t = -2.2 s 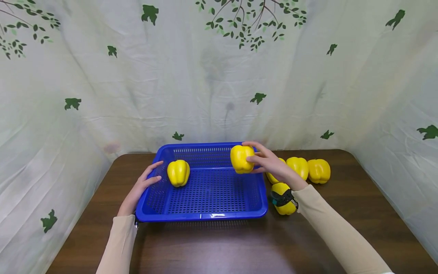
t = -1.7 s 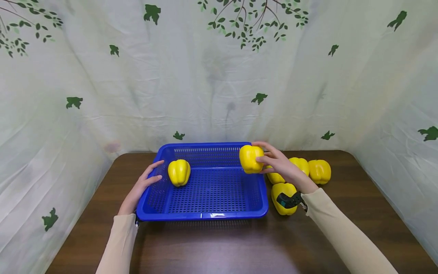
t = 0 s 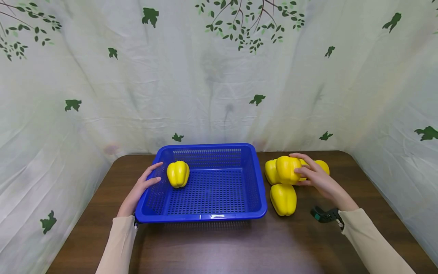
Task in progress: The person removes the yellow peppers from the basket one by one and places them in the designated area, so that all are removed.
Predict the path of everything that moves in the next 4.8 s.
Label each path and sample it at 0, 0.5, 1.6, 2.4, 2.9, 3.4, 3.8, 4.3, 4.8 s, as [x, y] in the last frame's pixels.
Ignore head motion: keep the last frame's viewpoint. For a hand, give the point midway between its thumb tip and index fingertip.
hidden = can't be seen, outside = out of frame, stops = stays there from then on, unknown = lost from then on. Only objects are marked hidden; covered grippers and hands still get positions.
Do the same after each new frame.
yellow bell pepper: [289, 170] [297, 173] [307, 190] [306, 197] stops
right hand: [285, 162] [292, 165] [305, 181] [303, 188] [303, 187] [306, 182] [305, 174] [295, 167] [275, 162]

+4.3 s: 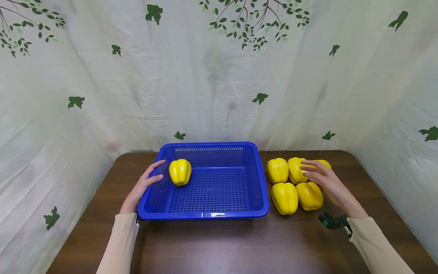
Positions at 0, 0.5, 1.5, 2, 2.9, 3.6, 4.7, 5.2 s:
right hand: [297, 167] [278, 161] [240, 154] [223, 156] [194, 164] [184, 167] [174, 169] [176, 167]

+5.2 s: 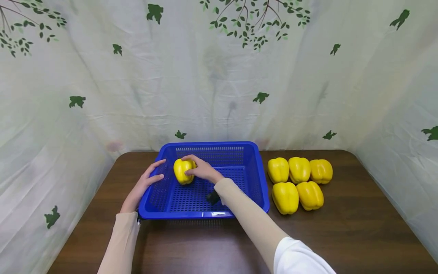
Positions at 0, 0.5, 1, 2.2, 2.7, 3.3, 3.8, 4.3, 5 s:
yellow bell pepper: [184, 171] [197, 168] [212, 166] [235, 160] [244, 158] [258, 159] [272, 163] [286, 166] [307, 170]
right hand: [177, 166] [191, 162] [207, 160] [232, 153] [242, 151] [256, 152] [271, 156] [285, 160] [306, 163]

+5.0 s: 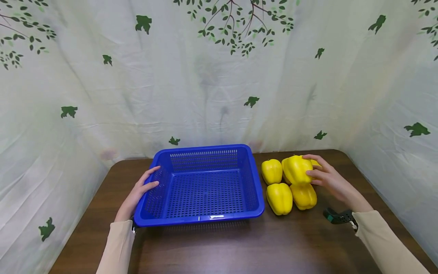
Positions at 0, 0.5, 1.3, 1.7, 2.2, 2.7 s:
yellow bell pepper: [298, 170] [308, 174] [322, 180] [327, 186] [326, 195] [325, 196]
right hand: [297, 164] [307, 166] [322, 172] [326, 179] [324, 187] [323, 189]

